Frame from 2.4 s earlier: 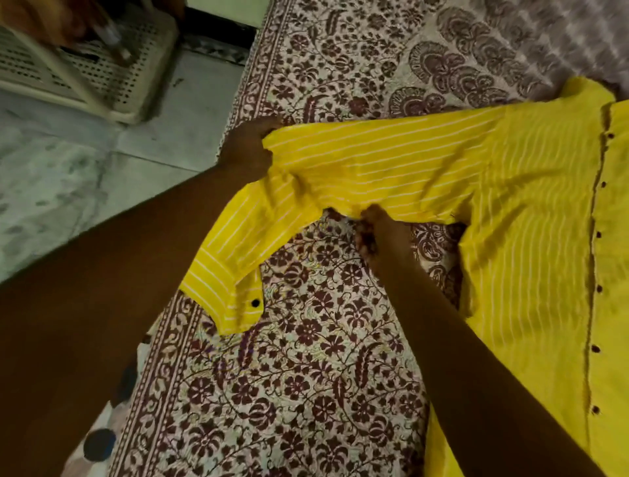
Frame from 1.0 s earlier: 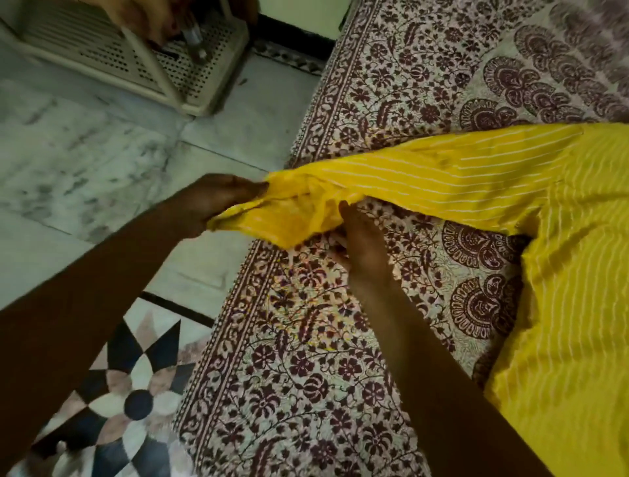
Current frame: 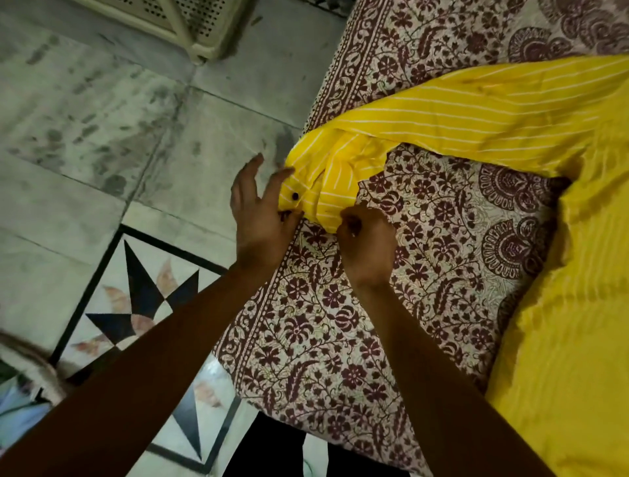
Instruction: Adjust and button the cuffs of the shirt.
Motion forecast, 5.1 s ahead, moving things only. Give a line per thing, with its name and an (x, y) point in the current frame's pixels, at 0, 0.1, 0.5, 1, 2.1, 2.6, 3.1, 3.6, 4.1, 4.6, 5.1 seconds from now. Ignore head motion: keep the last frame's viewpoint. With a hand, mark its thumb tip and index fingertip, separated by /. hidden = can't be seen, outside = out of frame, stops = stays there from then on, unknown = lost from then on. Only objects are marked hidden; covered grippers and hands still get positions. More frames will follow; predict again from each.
yellow striped shirt: (585, 266) (583, 272) (574, 275) (584, 280) (585, 281) (585, 291) (590, 294) (596, 290) (606, 287) (620, 279) outside
left hand: (297, 209)/(291, 175) (301, 211)/(299, 195) (302, 203)/(294, 186) (301, 201)/(301, 197) (351, 215)/(358, 203) (363, 222)/(367, 215) (353, 221)/(349, 207) (375, 206)/(402, 171) (413, 196)/(410, 185) (415, 185)/(417, 185) (337, 168)/(334, 173)
right hand: (350, 219)/(343, 208) (344, 221)/(343, 207) (332, 210)/(327, 197) (354, 216)/(366, 209) (369, 220)/(373, 198) (373, 223)/(396, 215) (370, 227)/(383, 210) (383, 213)/(387, 196) (403, 205)/(413, 186) (429, 201)/(455, 203) (385, 212)/(391, 217)

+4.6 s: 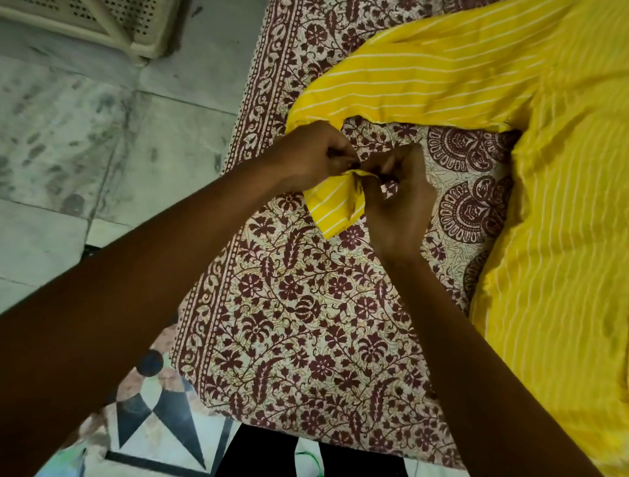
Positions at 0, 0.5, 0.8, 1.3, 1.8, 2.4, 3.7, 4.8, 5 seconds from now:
yellow striped shirt: (565, 226) (570, 227) (567, 217) (569, 209) (579, 180) (590, 188) (594, 218) (554, 232) (554, 232)
left hand: (353, 158)/(357, 158) (269, 151)/(273, 158) (288, 177)/(282, 153) (273, 130)/(268, 140) (243, 84)/(234, 57) (281, 135)/(297, 113) (394, 27)/(406, 0) unknown
right hand: (368, 172)/(388, 170) (328, 192)/(333, 195) (317, 189)/(311, 195) (293, 149)/(285, 132) (415, 101)/(395, 114) (450, 103)/(454, 105) (471, 137)/(463, 124) unknown

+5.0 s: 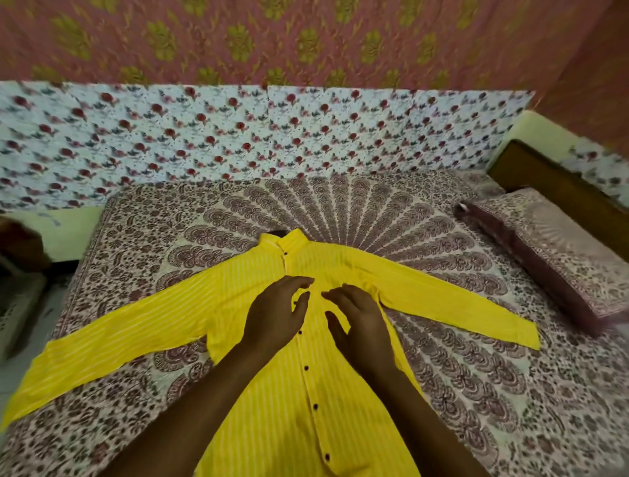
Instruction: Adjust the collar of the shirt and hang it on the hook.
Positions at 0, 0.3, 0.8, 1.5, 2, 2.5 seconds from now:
yellow striped shirt: (305, 359) (305, 359) (305, 359) (302, 343) (299, 348) (300, 366)
left hand: (308, 291)/(314, 277) (339, 269)/(340, 258) (278, 262)/(282, 255) unknown
right hand: (329, 314)/(325, 292) (360, 280)/(354, 265) (314, 262)/(309, 252) (286, 228)/(297, 236) (304, 236)/(306, 234) (315, 247)/(305, 243)

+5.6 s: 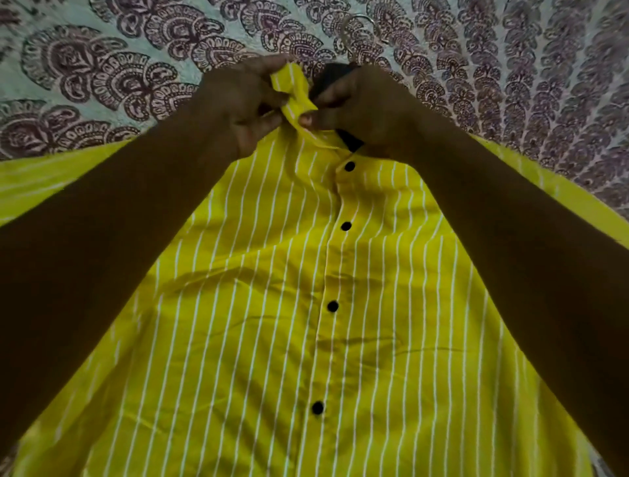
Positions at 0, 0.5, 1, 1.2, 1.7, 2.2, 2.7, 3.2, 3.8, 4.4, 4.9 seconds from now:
yellow striped shirt: (324, 315) (322, 313) (323, 312) (323, 321) outside hidden hidden hidden hidden hidden hidden
black hanger with metal hook: (332, 77) (332, 77) (350, 88) (361, 79) hidden hidden hidden hidden hidden hidden hidden
right hand: (299, 120)/(310, 122) (344, 121)/(329, 117) (365, 115)/(382, 96) (370, 116)/(387, 91) unknown

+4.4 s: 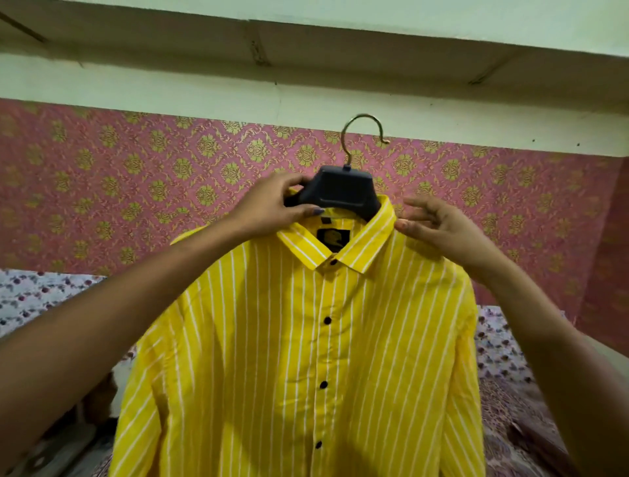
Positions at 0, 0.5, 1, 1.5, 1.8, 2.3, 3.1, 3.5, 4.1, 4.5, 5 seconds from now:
yellow striped shirt: (314, 359) (301, 353) (284, 366) (288, 384) (299, 384) (313, 388) (359, 398) (369, 414) (383, 436) outside outside
black hanger with metal hook: (342, 189) (330, 193) (298, 187) (330, 220) (330, 221) (330, 225) (371, 234) (369, 245) (417, 261) (513, 288) hidden
left hand: (321, 206)/(320, 177) (307, 205)/(306, 185) (278, 200)/(281, 179) (310, 232)/(312, 213) (302, 213)/(295, 191) (292, 239)/(286, 205) (247, 305)/(261, 269) (299, 304)/(295, 269) (337, 299)/(327, 288) (409, 323)/(387, 304) outside
right hand: (396, 223)/(395, 200) (414, 261)/(415, 247) (443, 302)/(443, 287) (367, 240)/(370, 215) (335, 216)/(337, 215) (338, 213)/(337, 218) (379, 225)/(377, 226) (377, 234)/(374, 235) (484, 365)/(495, 323) (627, 428)/outside unknown

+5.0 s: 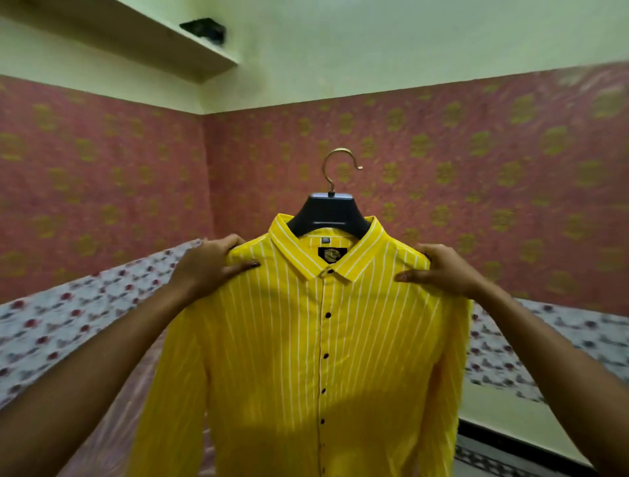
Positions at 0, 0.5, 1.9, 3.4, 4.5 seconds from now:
yellow striped shirt: (319, 359) (598, 352) outside outside outside
black hanger with metal hook: (329, 213) (610, 203) outside outside outside
left hand: (260, 264)/(246, 252) (518, 249)/(488, 237) outside outside outside
right hand: (396, 278)/(411, 271) outside outside outside outside

